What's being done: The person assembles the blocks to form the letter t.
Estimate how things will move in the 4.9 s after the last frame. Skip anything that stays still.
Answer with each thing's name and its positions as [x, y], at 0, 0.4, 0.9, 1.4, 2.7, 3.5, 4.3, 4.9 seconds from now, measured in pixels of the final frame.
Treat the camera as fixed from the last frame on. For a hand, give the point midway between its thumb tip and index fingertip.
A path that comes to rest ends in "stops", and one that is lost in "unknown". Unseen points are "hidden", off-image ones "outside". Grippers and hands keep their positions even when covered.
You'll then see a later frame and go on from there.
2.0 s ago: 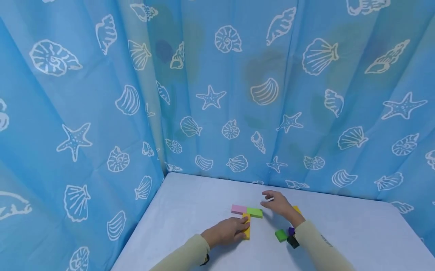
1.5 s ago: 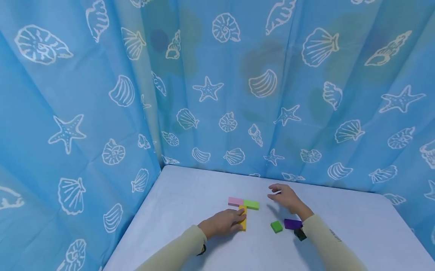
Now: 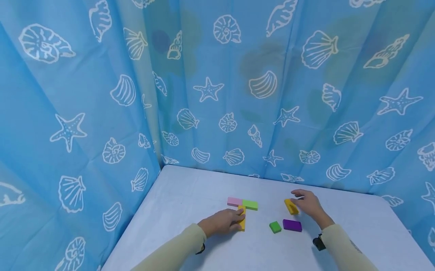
short yellow rectangular block: [291, 206] [291, 206] [290, 206] [284, 204] [275, 203] [273, 202] [268, 199] [264, 197]
right hand: [291, 195] [294, 197] [291, 201] [286, 200] [275, 198] [274, 197] [270, 194] [264, 193]

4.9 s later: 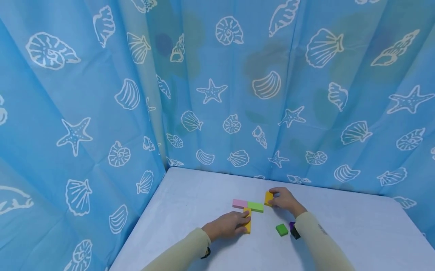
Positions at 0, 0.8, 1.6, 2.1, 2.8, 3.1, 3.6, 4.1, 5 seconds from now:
short yellow rectangular block: [269, 199] [262, 195] [259, 194] [259, 194] [253, 193] [251, 193] stops
right hand: [270, 195] [264, 191] [261, 192] [260, 192] [256, 190] [254, 190] stops

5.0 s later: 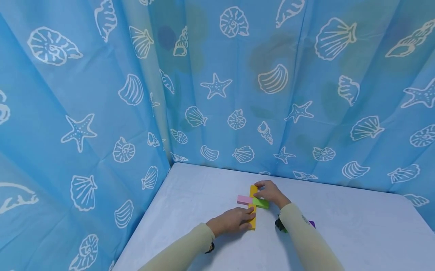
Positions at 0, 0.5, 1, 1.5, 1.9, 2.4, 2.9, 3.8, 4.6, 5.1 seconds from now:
right hand: [256, 188] [256, 188] [258, 186] [272, 188] [280, 190] [290, 196] [296, 204] [293, 215] [288, 217] [287, 220]

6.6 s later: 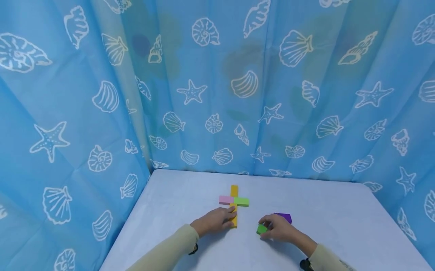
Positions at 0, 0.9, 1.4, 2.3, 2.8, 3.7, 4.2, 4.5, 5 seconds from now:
small green square block: [262, 229] [256, 234] [251, 235] [243, 237] [240, 236] [236, 234] stops
right hand: [261, 226] [254, 230] [252, 232] [244, 233] [242, 232] [239, 230] stops

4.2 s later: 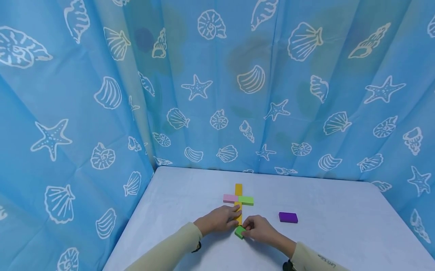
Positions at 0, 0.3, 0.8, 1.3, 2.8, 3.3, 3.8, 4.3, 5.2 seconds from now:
purple rectangular block: [288, 218] [288, 218] [288, 218] [288, 218] [288, 218] [288, 217] [284, 218] [280, 221] [273, 227]
right hand: [245, 228] [245, 227] [245, 227] [251, 225] [290, 207] [290, 210] [285, 215] [281, 217] [277, 221]

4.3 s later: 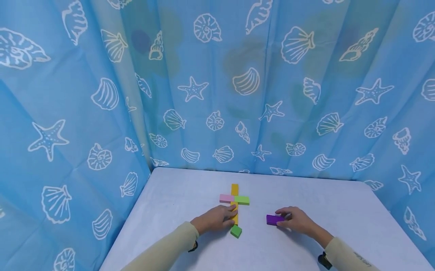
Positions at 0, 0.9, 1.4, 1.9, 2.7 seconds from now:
purple rectangular block: [275, 220] [268, 226] [259, 230] [253, 231] [252, 232]
right hand: [277, 216] [272, 220] [264, 224] [258, 225] [256, 226]

